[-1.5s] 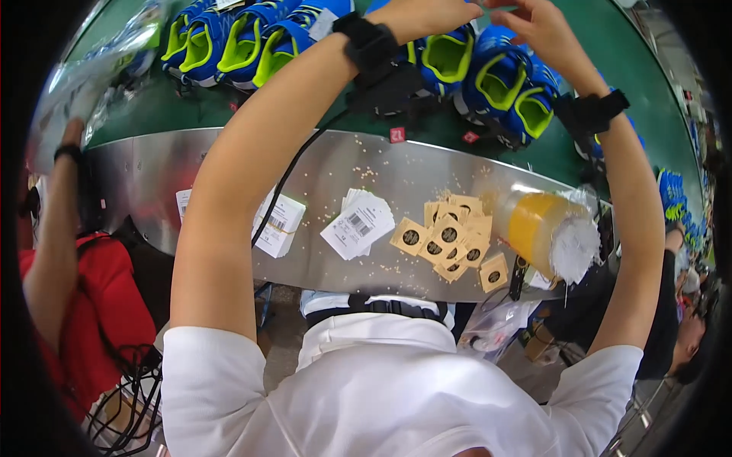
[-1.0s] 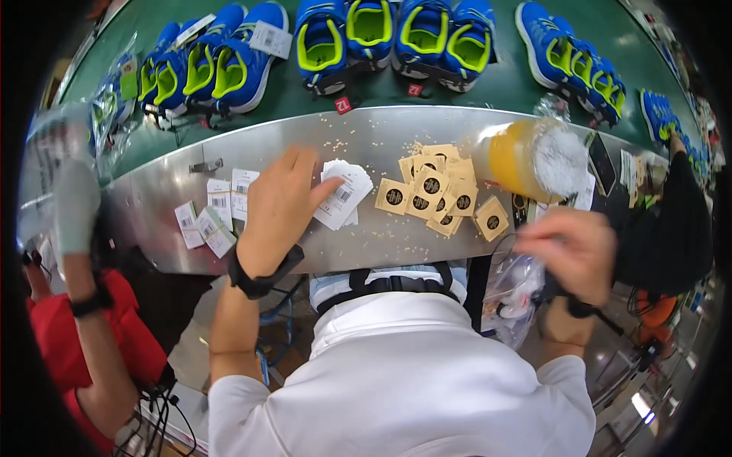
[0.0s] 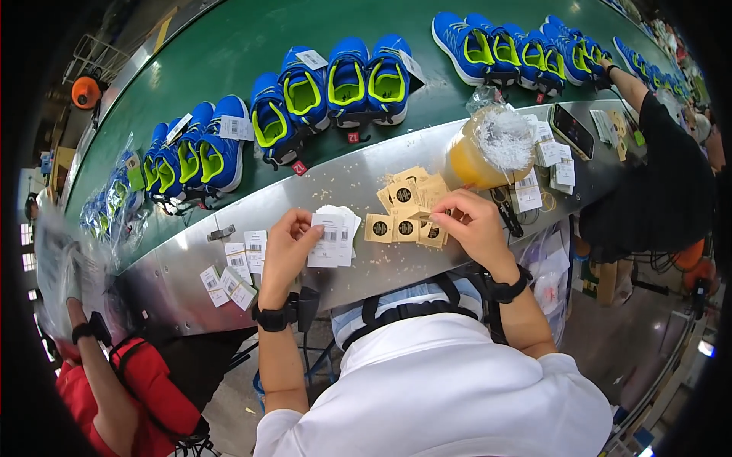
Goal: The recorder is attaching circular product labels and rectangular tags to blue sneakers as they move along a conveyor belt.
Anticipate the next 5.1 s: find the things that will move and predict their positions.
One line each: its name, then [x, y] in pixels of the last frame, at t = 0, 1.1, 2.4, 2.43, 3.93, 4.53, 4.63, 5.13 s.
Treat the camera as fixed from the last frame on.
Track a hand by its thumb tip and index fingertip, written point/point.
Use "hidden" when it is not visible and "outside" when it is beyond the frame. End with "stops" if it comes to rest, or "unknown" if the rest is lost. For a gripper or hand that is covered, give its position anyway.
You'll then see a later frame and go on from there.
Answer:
pair of blue sneakers: [476, 49] [476, 49] [476, 49] [476, 49] [472, 54] [433, 56] [430, 66] [424, 76]
white and green barcode tag: [326, 239] [454, 207] [502, 169] [501, 165] [559, 61] [499, 84] [492, 80] [461, 63]
brown label with black circle: [423, 214] [456, 209] [499, 169] [498, 165] [540, 48] [495, 80] hidden hidden
left hand: [318, 226]/[317, 225] [451, 209]/[459, 200] [498, 173]/[496, 161] [498, 172]/[499, 161] [500, 68]/[483, 54] [458, 79]/[447, 73] [454, 51]/[442, 49] [435, 52]/[435, 51]
right hand: [436, 217]/[439, 212] [510, 170]/[516, 157] [521, 168]/[527, 138] [522, 167]/[528, 137] [551, 44]/[544, 40] [481, 60]/[479, 63] [474, 59]/[466, 60] [450, 50]/[444, 51]

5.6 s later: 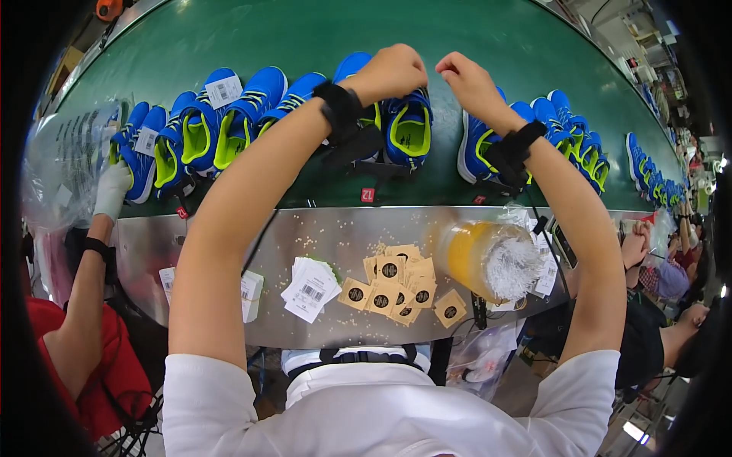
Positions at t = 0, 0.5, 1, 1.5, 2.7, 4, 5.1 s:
pair of blue sneakers: [387, 121] [348, 133] stops
white and green barcode tag: [431, 105] [412, 90] [398, 90] [384, 86] [325, 98] stops
white and green barcode tag: [310, 295] [310, 295] [310, 295] [310, 295] hidden [316, 274] [361, 303]
brown label with black circle: hidden hidden hidden hidden hidden [394, 255] [371, 270]
left hand: [423, 84]/[421, 83] [418, 70]/[419, 67] [409, 72]/[401, 61] [376, 70]/[377, 57] [486, 263]/[522, 228] [299, 244]/[291, 247] [347, 268]/[358, 248]
right hand: [440, 73]/[439, 65] [432, 67]/[424, 61] [416, 66]/[412, 61] [381, 67]/[393, 59] [542, 347]/[546, 343] [371, 281]/[378, 278] [389, 306]/[388, 304]

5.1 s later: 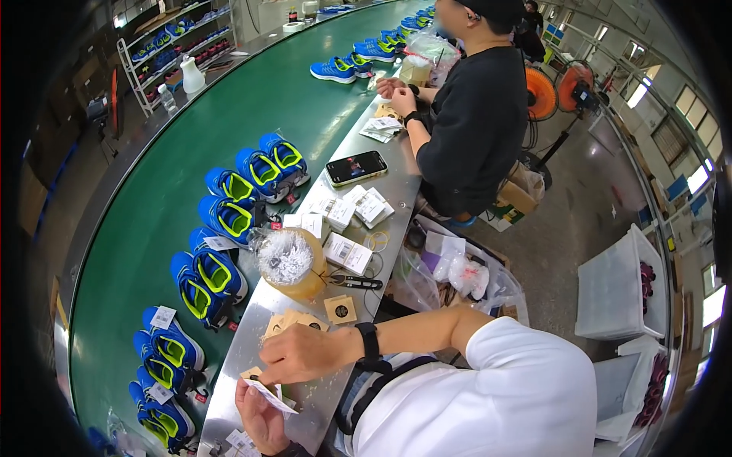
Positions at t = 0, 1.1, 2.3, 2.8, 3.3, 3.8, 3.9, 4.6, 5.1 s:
pair of blue sneakers: [208, 278] [208, 278] [192, 297] [145, 297] stops
pair of blue sneakers: [232, 206] [232, 206] [232, 206] [232, 206] [202, 253] [207, 268] [211, 265] [197, 286] [199, 294]
white and green barcode tag: [270, 396] [265, 362] [251, 270] [275, 160] [217, 242] [231, 236] [234, 228] hidden hidden
brown label with black circle: [254, 376] [245, 367] [258, 245] [283, 139] [206, 228] [214, 226] [214, 221] hidden hidden
left hand: [253, 388]/[248, 372] [269, 359]/[262, 358] [229, 313]/[216, 305] [224, 239]/[208, 229] [239, 257]/[232, 255] [194, 224]/[196, 231] [202, 225]/[202, 231] [181, 256]/[182, 254] [182, 256]/[176, 248]
right hand: [279, 381]/[274, 381] [281, 340]/[278, 340] [282, 214]/[272, 211] [278, 116]/[276, 116] [220, 205]/[212, 213] [219, 220]/[218, 221] [214, 218]/[215, 219] [192, 252]/[189, 253] [185, 257]/[181, 248]

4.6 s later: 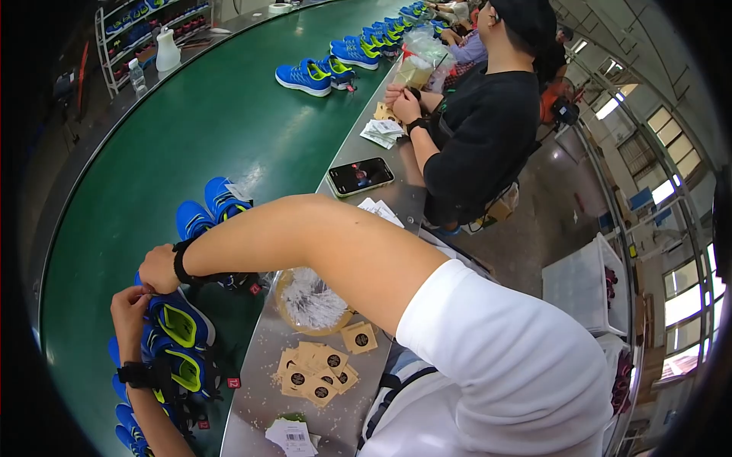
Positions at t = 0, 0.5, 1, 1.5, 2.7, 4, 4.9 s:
pair of blue sneakers: [172, 337] [176, 345] [181, 337] [156, 377] stops
white and green barcode tag: hidden hidden [165, 279] [148, 303] [143, 318] [145, 334] [145, 334]
left hand: [146, 295]/[146, 292] [147, 296]/[139, 285] [150, 291]/[146, 273] [123, 296]/[128, 287] [128, 306]/[119, 296] [326, 306]/[281, 229] [319, 255]/[310, 219]
right hand: [157, 290]/[154, 289] [150, 296]/[143, 283] [154, 265]/[150, 262] [127, 264]/[124, 268] [124, 300]/[116, 289] [343, 255]/[332, 248] [349, 250]/[345, 244]

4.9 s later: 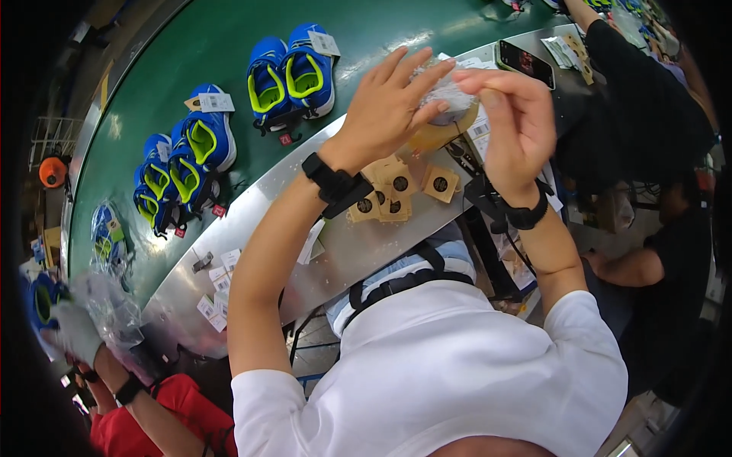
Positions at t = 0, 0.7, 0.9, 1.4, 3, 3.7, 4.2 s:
white and green barcode tag: [298, 258] [298, 258] [304, 227] [296, 217] [396, 159] [374, 97] [491, 41]
brown label with black circle: hidden [366, 200] [368, 200] [377, 197] [401, 140] [394, 97] hidden
left hand: [440, 108]/[451, 67] [324, 167]/[313, 141] [308, 217]/[284, 211] [292, 210]/[288, 215] [393, 163]/[386, 148] [412, 133]/[410, 111] [300, 133]/[293, 116]
right hand: [480, 96]/[479, 84] [383, 210]/[381, 195] [376, 202]/[378, 192] [381, 189]/[394, 184] [420, 149]/[407, 121] [419, 97]/[410, 87] [488, 23]/[489, 23]

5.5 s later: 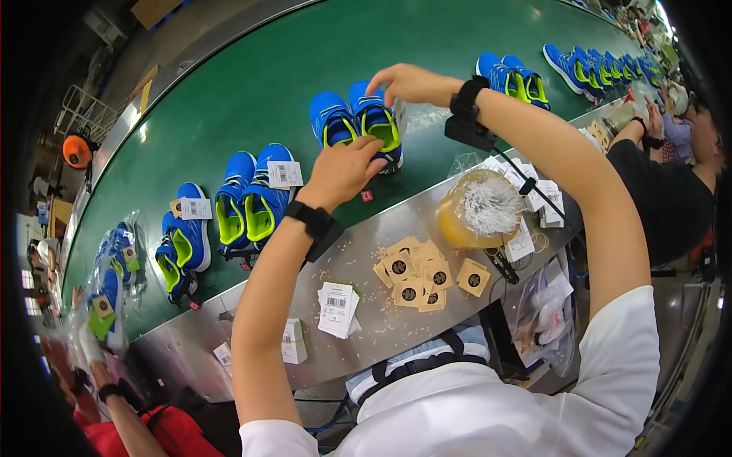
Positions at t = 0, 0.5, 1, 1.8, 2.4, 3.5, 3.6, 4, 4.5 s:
pair of blue sneakers: [358, 128] [334, 144] [326, 155] [274, 176] [274, 176] [274, 176] [274, 176] [267, 192] [269, 189]
pair of blue sneakers: [512, 82] [512, 82] [512, 82] [512, 82] [512, 82] [512, 82] [512, 82] [465, 98] [375, 121]
white and green barcode tag: [399, 117] [378, 120] [365, 119] [342, 116] [330, 128] [323, 136] [310, 145] stops
left hand: [381, 161]/[377, 145] [354, 104]/[351, 103] [347, 118]/[351, 117] [338, 103]/[343, 103] [328, 107]/[328, 97] [312, 130]/[302, 109] [316, 134]/[301, 99] [329, 209]/[327, 171] [311, 193]/[309, 162]
right hand: [386, 104]/[369, 107] [375, 106]/[372, 106] [370, 110]/[365, 110] [346, 88]/[344, 88] [336, 99]/[336, 93] [317, 124]/[317, 111] [339, 96]/[338, 76] [470, 134]/[475, 107] [402, 109]/[397, 82]

